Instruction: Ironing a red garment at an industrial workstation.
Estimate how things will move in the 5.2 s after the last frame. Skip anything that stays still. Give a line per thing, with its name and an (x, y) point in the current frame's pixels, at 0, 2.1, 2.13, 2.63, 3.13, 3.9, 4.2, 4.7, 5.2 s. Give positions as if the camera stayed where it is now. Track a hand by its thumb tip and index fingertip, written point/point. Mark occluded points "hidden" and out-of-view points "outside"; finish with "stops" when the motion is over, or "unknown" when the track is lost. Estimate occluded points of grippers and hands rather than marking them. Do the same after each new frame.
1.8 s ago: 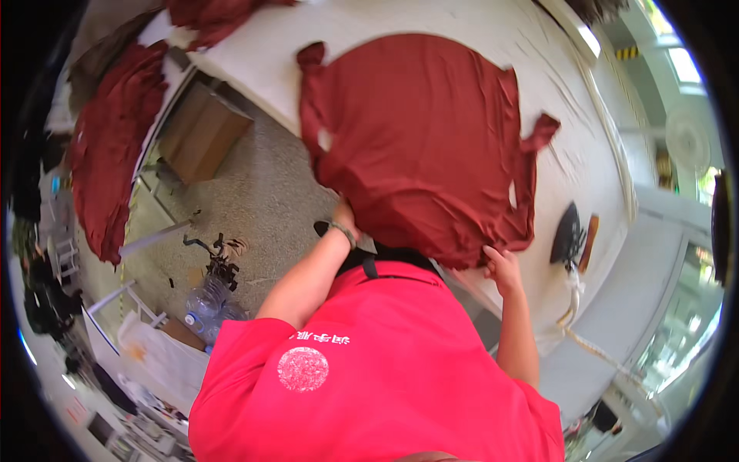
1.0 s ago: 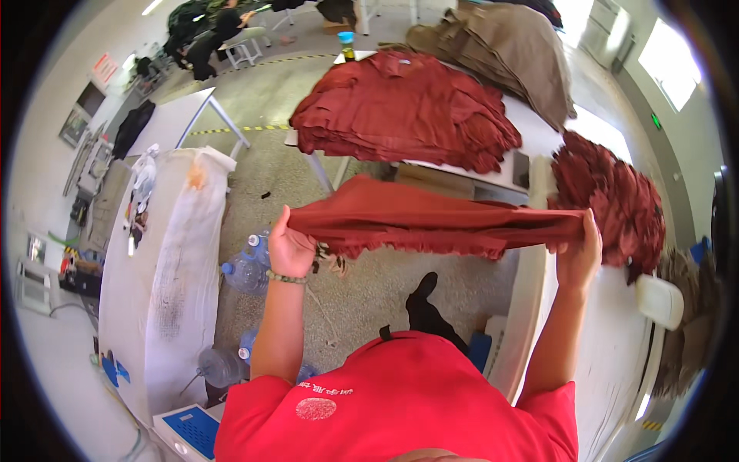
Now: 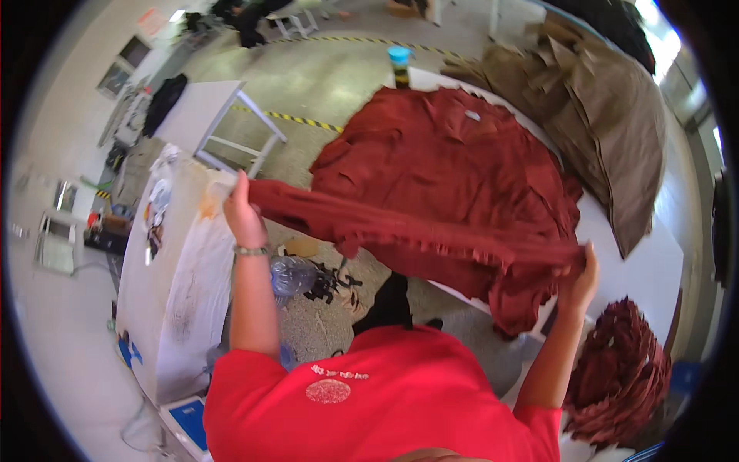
dark red long-sleeved top: (421, 240) outside stops
dark red long-sleeved top: hidden hidden hidden hidden hidden hidden hidden (610, 423) outside

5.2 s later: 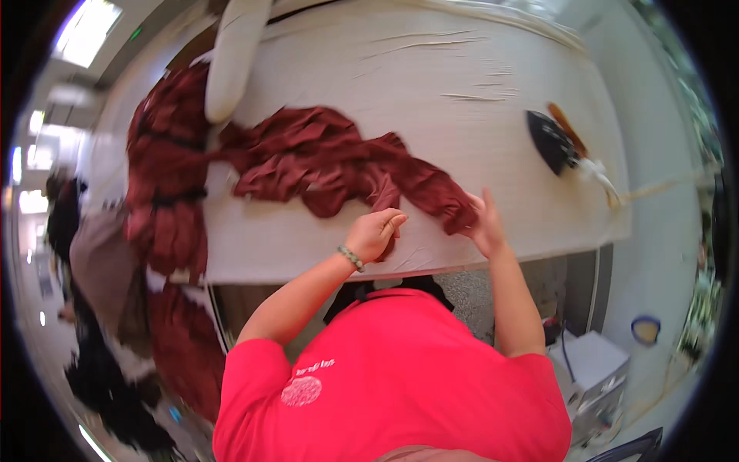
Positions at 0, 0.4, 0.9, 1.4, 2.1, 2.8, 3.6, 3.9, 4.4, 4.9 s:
dark red long-sleeved top: (358, 162) (334, 158) (373, 144) (369, 154) (364, 198) (364, 171) (375, 173) (376, 172) (433, 184) (402, 193)
dark red long-sleeved top: (283, 173) (275, 179) (240, 170) (138, 192) (165, 188) stops
black iron with wooden handle: (555, 140) (555, 140) (555, 140) (555, 140) (555, 140) (555, 140) (567, 129) stops
left hand: (397, 216)/(402, 214) (342, 211)/(319, 180) (193, 178)/(194, 176) (189, 151)/(169, 132) (235, 60)/(233, 69) (313, 195)/(303, 202) (355, 143)/(349, 142) (397, 202)/(375, 207) (299, 248)/(298, 236) (309, 252)/(313, 235)
right hand: (481, 189)/(458, 190) (469, 150)/(465, 149) (662, 221)/(659, 216) (656, 250)/(656, 238) (673, 307)/(675, 299) (582, 163)/(590, 146) (576, 132)/(582, 111) (561, 151)/(566, 131) (580, 166)/(576, 161) (553, 194)/(553, 192)

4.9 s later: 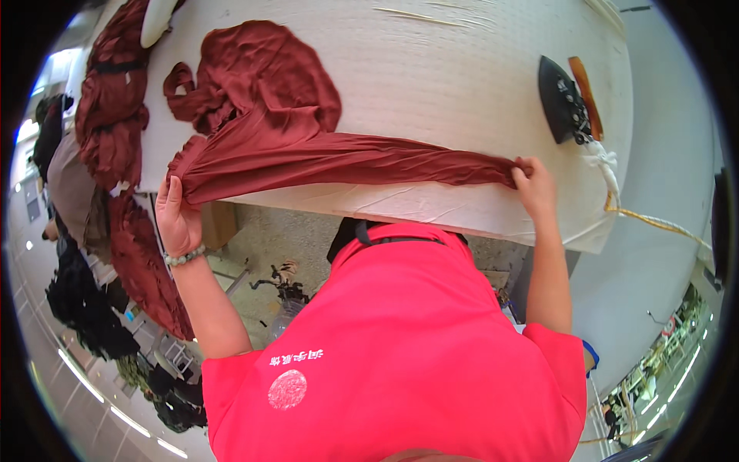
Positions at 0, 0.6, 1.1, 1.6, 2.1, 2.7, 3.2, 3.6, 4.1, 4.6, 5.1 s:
dark red long-sleeved top: (271, 121) (236, 50) (263, 82) (268, 77) (266, 73) (256, 70) (265, 91) (266, 89) (277, 75) (275, 57) (262, 62)
left hand: (170, 182)/(177, 164) (145, 29)/(149, 21) (215, 133)/(217, 138) (216, 134)/(219, 138) (215, 133)/(218, 136) (157, 81)/(172, 75) (222, 145)/(225, 148) (214, 155)/(215, 154) (266, 108)/(270, 92) (308, 103)/(308, 94) (304, 98)/(301, 92)
right hand: (517, 167)/(519, 164) (598, 92)/(595, 85) (510, 169)/(515, 161) (519, 184)/(520, 182) (512, 203)/(513, 196) (539, 132)/(537, 130) (505, 176)/(501, 171) (509, 188)/(503, 176) (517, 172)/(518, 169) (509, 169)/(510, 166) (513, 158)/(512, 153)

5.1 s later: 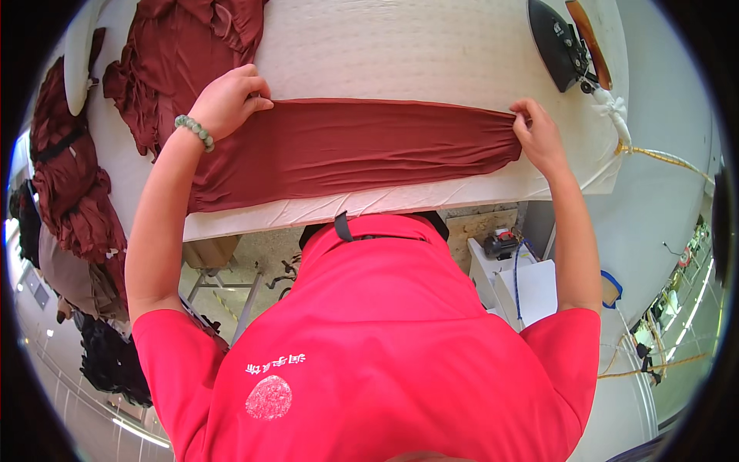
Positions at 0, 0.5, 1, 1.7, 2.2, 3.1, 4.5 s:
dark red long-sleeved top: (202, 81) (208, 64) (208, 63) (200, 72) (240, 109) (255, 147) (281, 137)
black iron with wooden handle: (567, 45) (567, 45) (567, 45) (567, 45) (567, 45) (567, 45) (494, 75)
left hand: (265, 104)/(259, 98) (265, 107)/(262, 98) (264, 94)/(257, 91) (268, 88)/(261, 87) (476, 135)/(480, 115) (502, 136)/(509, 110) (274, 83)/(263, 80)
right hand: (517, 114)/(515, 109) (517, 120)/(516, 112) (518, 114)/(520, 110) (517, 105)/(523, 105) (511, 101)/(516, 100) (584, 39)/(593, 28) (522, 79)/(498, 47)

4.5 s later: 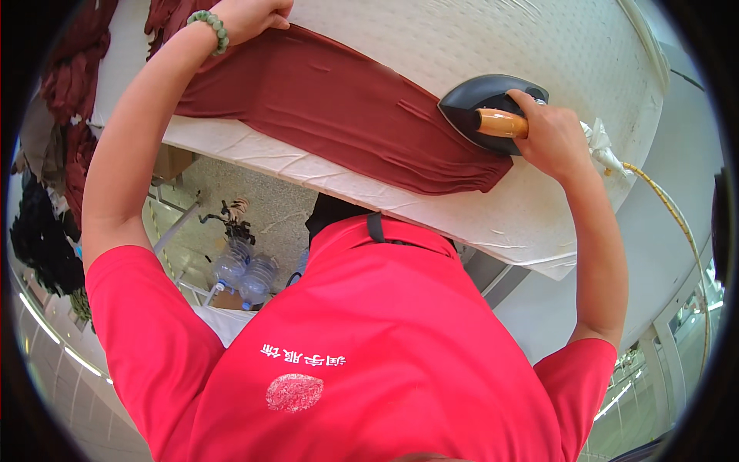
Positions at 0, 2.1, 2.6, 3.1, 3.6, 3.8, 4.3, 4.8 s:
dark red long-sleeved top: (260, 75) (405, 37) (406, 84) (405, 94) (396, 98) (375, 80) (378, 85) (392, 108)
black iron with wooden handle: (492, 114) (604, 122) (604, 122) (604, 122) (550, 138) (423, 131) (468, 148) (546, 237)
left hand: (284, 24)/(277, 17) (287, 31)/(273, 39) (296, 107)/(278, 119) (305, 120)/(285, 129) (299, 129)/(297, 138) (301, 135)/(298, 141) (289, 143)/(289, 149) (253, 129)/(258, 134)
right hand: (519, 132)/(511, 92) (613, 223)/(613, 219) (569, 223)/(568, 225) (616, 138)/(637, 133) (558, 138)/(573, 131) (449, 152)/(467, 128) (470, 169)/(495, 149) (545, 235)/(557, 239)

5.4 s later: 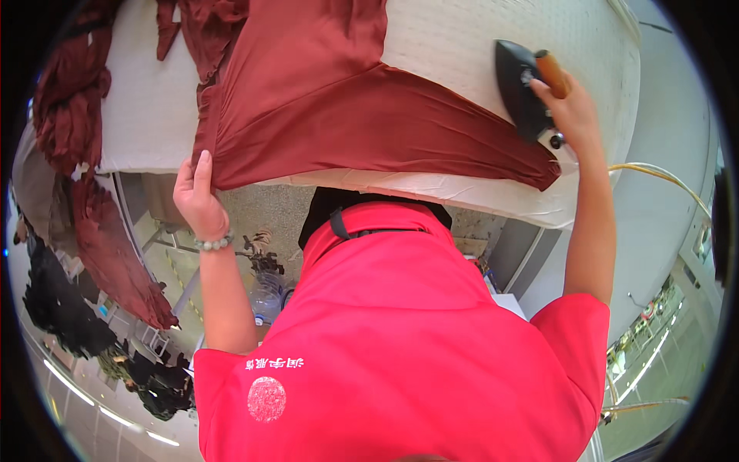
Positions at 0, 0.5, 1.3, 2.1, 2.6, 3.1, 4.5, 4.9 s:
dark red long-sleeved top: (312, 92) (286, 115) (307, 66) (296, 58) (307, 60) outside hidden outside
black iron with wooden handle: (529, 88) (566, 87) (566, 87) (461, 93) (506, 83) (583, 102) (597, 107) (597, 107)
left hand: (203, 155)/(204, 148) (156, 220)/(163, 206) (246, 20)/(242, 13) outside outside (358, 102)/(395, 76) unknown
right hand: (531, 82)/(545, 72) (521, 182)/(517, 164) (575, 132)/(594, 123) (475, 115)/(485, 91) (521, 82)/(536, 80) (588, 82)/(595, 90) (654, 100)/(663, 100) (512, 132)/(517, 128)

